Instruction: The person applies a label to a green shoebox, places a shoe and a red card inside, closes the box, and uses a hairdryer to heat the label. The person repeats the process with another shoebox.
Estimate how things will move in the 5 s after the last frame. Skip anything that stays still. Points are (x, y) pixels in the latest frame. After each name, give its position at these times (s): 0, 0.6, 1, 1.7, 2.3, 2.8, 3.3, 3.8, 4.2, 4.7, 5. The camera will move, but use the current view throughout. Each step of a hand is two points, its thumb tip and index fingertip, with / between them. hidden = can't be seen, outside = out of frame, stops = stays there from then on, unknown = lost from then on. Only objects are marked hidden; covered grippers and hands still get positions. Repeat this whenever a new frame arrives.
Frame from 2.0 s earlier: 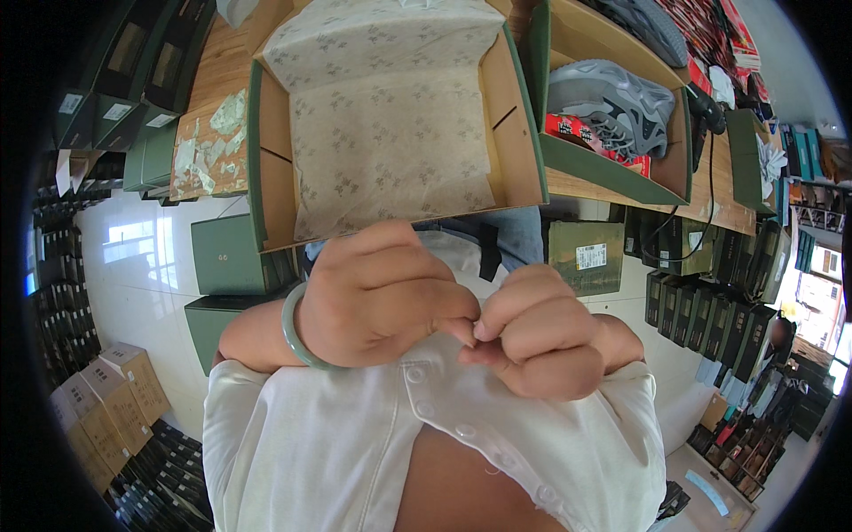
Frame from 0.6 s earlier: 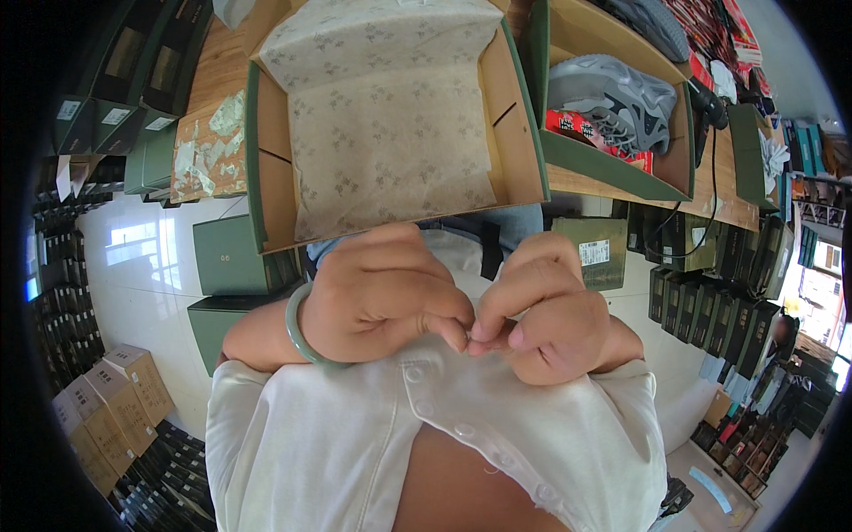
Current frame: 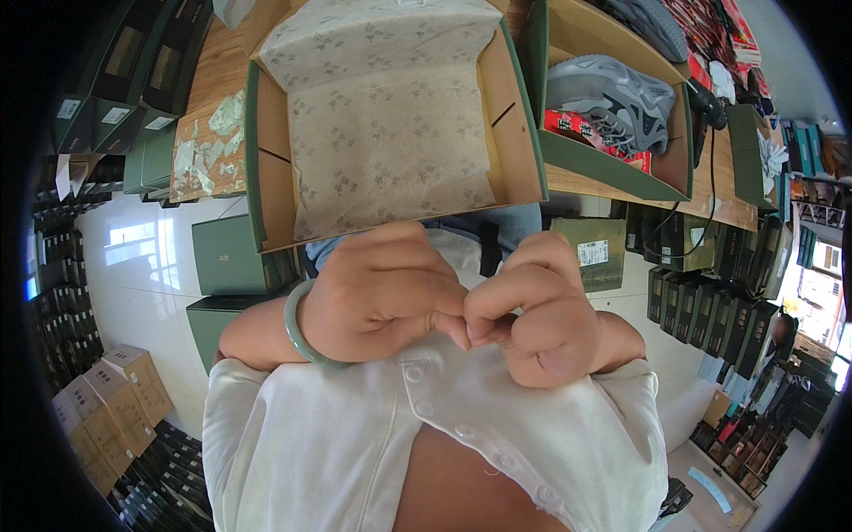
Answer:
left hand: (451, 326)/(461, 310) (453, 318)/(454, 306) (453, 336)/(461, 315) (440, 310)/(452, 303) (452, 313)/(453, 300) (461, 346)/(468, 314) (456, 314)/(471, 297) (452, 309)/(462, 296) (458, 319)/(442, 309) (465, 327)/(450, 315) (392, 245)/(382, 233)
right hand: (484, 334)/(509, 347) (463, 329)/(499, 339) (499, 325)/(526, 348) (475, 350)/(500, 345) (473, 336)/(496, 340) (487, 333)/(534, 350) (549, 280)/(615, 257) (555, 259)/(624, 238) (559, 264)/(620, 214) (561, 265)/(606, 216) (664, 157)/(671, 139)

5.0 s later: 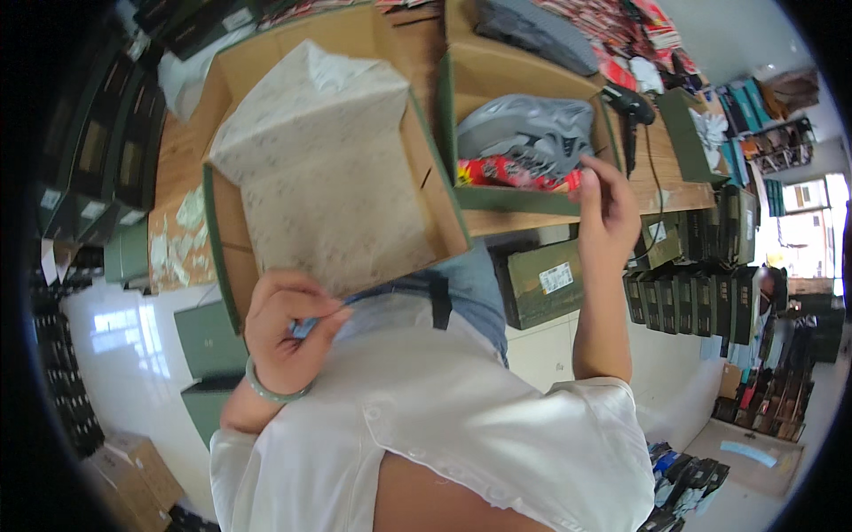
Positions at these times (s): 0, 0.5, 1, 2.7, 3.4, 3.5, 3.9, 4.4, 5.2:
green shoebox with tissue lining: (328, 180) (328, 180) (302, 193) (261, 201) (261, 201) (261, 201) (261, 201) (258, 176) (284, 162)
gray sneaker: (527, 136) (514, 135) (563, 102) (282, 143) (291, 181) (289, 179) (294, 173) (271, 165) (281, 147)
left hand: (341, 315)/(329, 307) (285, 282)/(279, 277) (308, 284)/(298, 268) (326, 224)/(333, 217) (335, 261)/(345, 252) (346, 244)/(353, 226) (352, 246)/(343, 227) (360, 270)/(365, 266) (325, 277)/(325, 274)
right hand: (578, 179)/(583, 159) (541, 160)/(535, 88) (587, 114)/(603, 84) (306, 159)/(337, 84) (304, 196)/(318, 128) (304, 193)/(315, 127) (303, 185)/(298, 131) (286, 175)/(273, 126) (391, 65)/(408, 13)

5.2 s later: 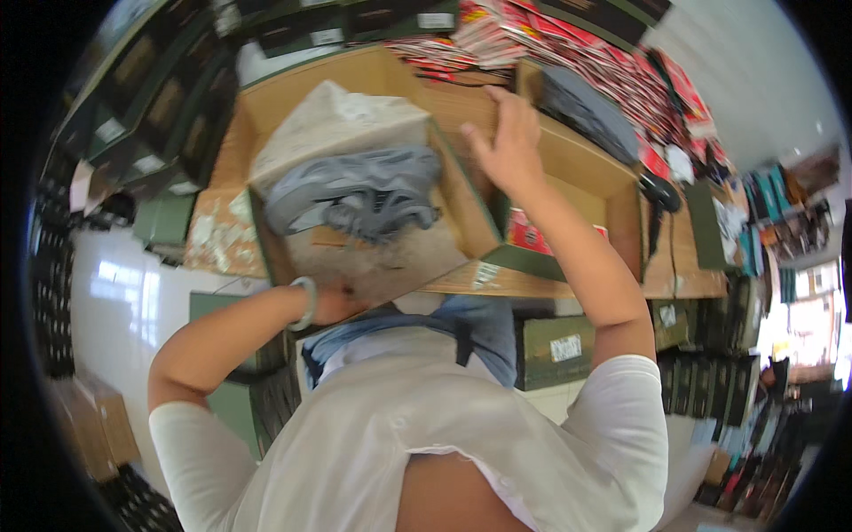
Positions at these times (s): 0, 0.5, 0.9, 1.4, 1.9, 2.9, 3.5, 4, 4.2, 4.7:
green shoebox with tissue lining: (362, 193) (404, 192) (376, 171) (362, 179) stops
gray sneaker: (588, 114) (588, 114) (578, 106) (582, 104) (560, 60) (357, 236) (362, 242) (360, 242) (391, 256) (391, 256)
left hand: (363, 303)/(360, 301) (364, 342)/(372, 306) (330, 324)/(327, 316) (332, 294)/(324, 295) (297, 224)/(298, 191) (301, 267)/(281, 220) (292, 265)/(288, 238) (293, 273)/(293, 237) (337, 269)/(347, 235) (366, 297)/(365, 255)
right hand: (467, 130)/(491, 87) (557, 249)/(559, 216) (594, 141)/(633, 110) (594, 142)/(615, 106) (600, 154)/(630, 109) (443, 267)/(412, 214) (457, 267)/(413, 231) (442, 259)/(398, 236) (414, 427)/(368, 400) (571, 366)/(578, 312)

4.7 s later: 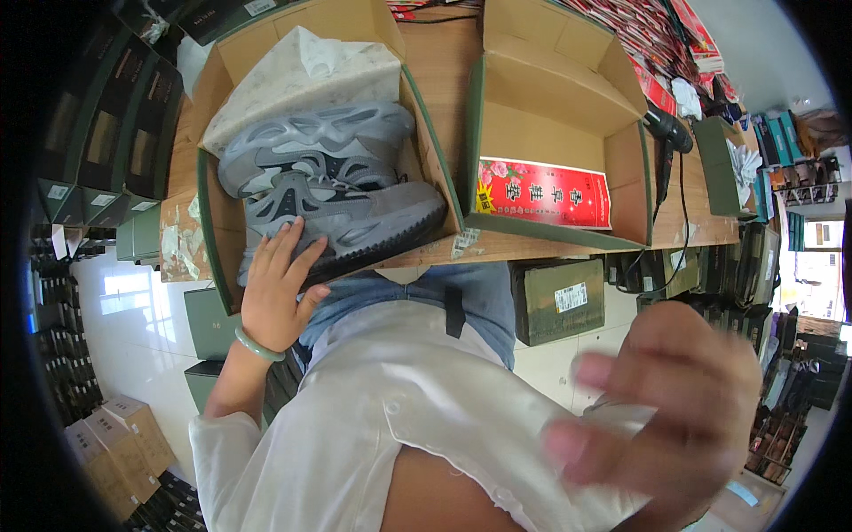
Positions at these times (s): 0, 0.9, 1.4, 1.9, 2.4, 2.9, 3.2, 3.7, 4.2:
patterned white tissue paper: (309, 84) (309, 84) (309, 84) (309, 84) (309, 84) (309, 84) (291, 87) (251, 71) (297, 200)
long red insole packet: (543, 194) (613, 64) (319, 199) (322, 193) (320, 196) (312, 200) (307, 202) (295, 204) (300, 208)
small red card: hidden hidden hidden hidden (524, 82) (314, 105) hidden hidden hidden
left hand: (328, 289)/(320, 242) (318, 286)/(310, 249) (287, 265)/(283, 228) (289, 246)/(284, 214) (291, 243)/(283, 215) (295, 252)/(286, 221) (308, 254)/(292, 219) (281, 261)/(269, 243) (167, 229)/(169, 219)
right hand: (536, 441)/(542, 396) (627, 99)/(646, 88) (316, 141)/(312, 107) (466, 154)/(480, 140) (545, 83)/(542, 76) (320, 96)/(330, 89) (328, 61)/(348, 47) (367, 91)/(337, 91) (449, 290)/(424, 288)

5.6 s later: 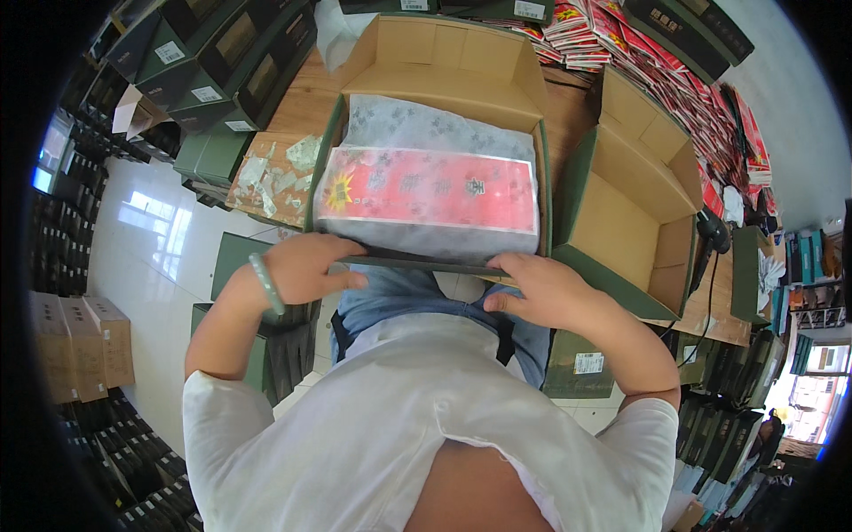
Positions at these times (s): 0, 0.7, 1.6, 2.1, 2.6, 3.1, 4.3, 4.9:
green shoebox with tissue lining: (433, 153) (443, 181) stops
left hand: (361, 284)/(359, 253) (461, 350)/(467, 328) (465, 355)/(471, 338) (432, 341)/(460, 324) (447, 344)/(461, 328) (433, 333)/(456, 319) (452, 349)/(457, 327) (451, 339)/(460, 320)
right hand: (488, 306)/(495, 268) (448, 361)/(502, 366) (439, 372)/(509, 405) (464, 379)/(484, 391) (445, 373)/(504, 391) (461, 377)/(477, 378) (475, 355)/(498, 355) (478, 351)/(503, 363)

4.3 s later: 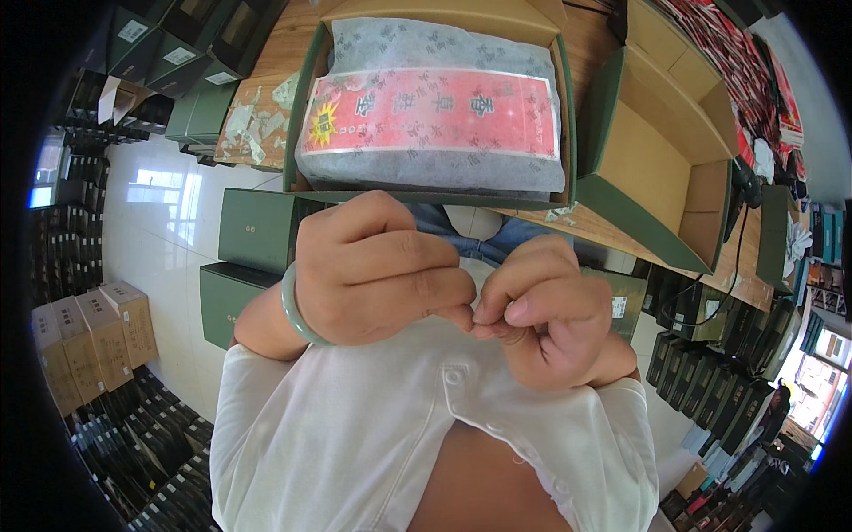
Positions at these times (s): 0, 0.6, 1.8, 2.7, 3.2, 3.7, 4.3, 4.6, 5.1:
green shoebox with tissue lining: (434, 90) (434, 90) (434, 90) (434, 90) (434, 90) (434, 90) (432, 54) (432, 57) (411, 90)
left hand: (452, 302)/(457, 276) (451, 290)/(461, 267) (449, 303)/(462, 280) (457, 306)/(472, 314) (472, 349)/(472, 314) (379, 202)/(381, 196) (315, 123)/(287, 100) (233, 127)/(240, 104) (232, 143)/(256, 109)
right hand: (481, 310)/(507, 318) (486, 304)/(515, 324) (483, 349)/(505, 348) (514, 324)/(552, 353) (497, 336)/(532, 347) (577, 163)/(586, 138) (559, 12)/(547, 26) (591, 46)/(587, 25) (555, 154)/(562, 113)

